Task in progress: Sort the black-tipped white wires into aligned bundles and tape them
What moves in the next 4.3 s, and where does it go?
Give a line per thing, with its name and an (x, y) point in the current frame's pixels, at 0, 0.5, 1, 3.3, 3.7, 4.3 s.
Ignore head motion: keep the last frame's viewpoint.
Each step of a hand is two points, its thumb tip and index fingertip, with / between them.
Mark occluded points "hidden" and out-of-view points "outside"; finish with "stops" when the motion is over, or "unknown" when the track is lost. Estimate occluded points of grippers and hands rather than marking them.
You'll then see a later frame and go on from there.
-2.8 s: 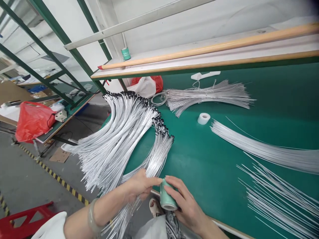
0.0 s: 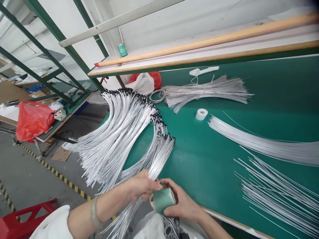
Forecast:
green roll of wrapping film: (163, 200) (167, 204) (174, 185) hidden hidden hidden
bundle of black-tipped white wires: (148, 181) hidden hidden (174, 176) (178, 181) (172, 178)
right hand: (166, 210)/(161, 188) (173, 204)/(161, 189) (171, 193)/(178, 165) unknown

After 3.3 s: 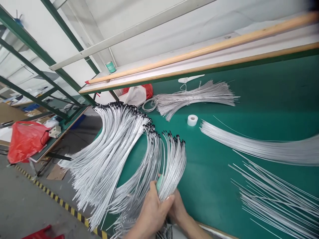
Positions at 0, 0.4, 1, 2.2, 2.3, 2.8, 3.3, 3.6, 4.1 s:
green roll of wrapping film: hidden hidden hidden (161, 177) (160, 176) (160, 179) (161, 179) (180, 202) (168, 185)
bundle of black-tipped white wires: (164, 193) (171, 198) (164, 194) (166, 187) (166, 187) (165, 189) (162, 187) (156, 182) (164, 197)
left hand: (170, 194)/(160, 182) (174, 198)/(164, 186) (168, 195)/(158, 185) (168, 186)/(152, 169) (168, 185)/(154, 171) (167, 188)/(156, 174) (166, 184)/(164, 180) (163, 181)/(160, 189) (167, 210)/(168, 181)

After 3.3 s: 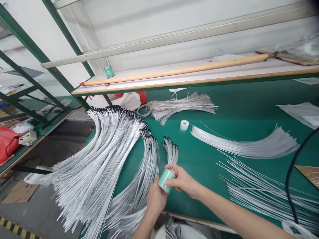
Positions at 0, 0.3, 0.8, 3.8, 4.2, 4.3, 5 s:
green roll of wrapping film: (166, 180) (186, 199) (172, 185) (76, 213) (92, 207) (98, 205) (107, 197)
bundle of black-tipped white wires: (164, 189) (160, 184) (171, 196) (88, 225) (101, 219) (106, 222) (121, 207)
loose curved bunch of black-tipped wires: (141, 184) (141, 184) (141, 184) (146, 181) (135, 191) stops
left hand: (168, 185)/(165, 182) (166, 182)/(164, 191) (177, 208)/(172, 181) (86, 217)/(81, 206) (98, 210)/(97, 196) (103, 213)/(100, 194) (113, 205)/(109, 187)
right hand: (166, 181)/(166, 169) (180, 191)/(176, 183) (175, 204)/(167, 179) (158, 180)/(148, 171) (161, 169)/(156, 162) (146, 168)/(142, 159) (112, 207)/(107, 187)

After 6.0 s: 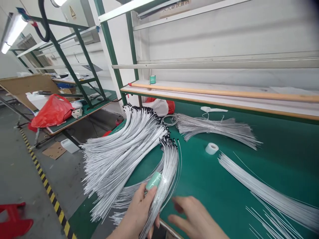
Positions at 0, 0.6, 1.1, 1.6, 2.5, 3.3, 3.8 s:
green roll of wrapping film: (154, 181) (160, 194) (187, 198) (173, 193) (172, 206) (201, 214) (180, 189)
bundle of black-tipped white wires: (157, 202) (170, 213) (166, 200) (173, 207) (187, 221) (179, 206) hidden
left hand: (157, 182)/(159, 185) (178, 211)/(157, 184) (175, 201)/(154, 177) unknown
right hand: (166, 204)/(165, 199) (162, 202)/(165, 194) (182, 200)/(189, 178) (171, 202)/(178, 184) (172, 209)/(179, 209) (191, 211)/(210, 200) (172, 196)/(188, 177)

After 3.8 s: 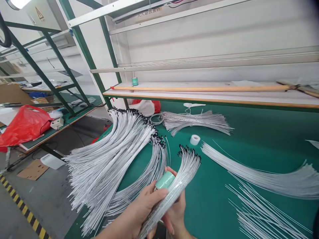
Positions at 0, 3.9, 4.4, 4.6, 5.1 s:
bundle of black-tipped white wires: hidden (63, 164) (60, 162) (61, 163) (92, 167)

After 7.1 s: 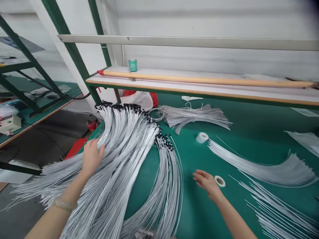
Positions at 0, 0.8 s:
loose curved bunch of black-tipped wires: (162, 202) (167, 199)
right hand: (194, 171)/(195, 171) (173, 183)/(171, 186)

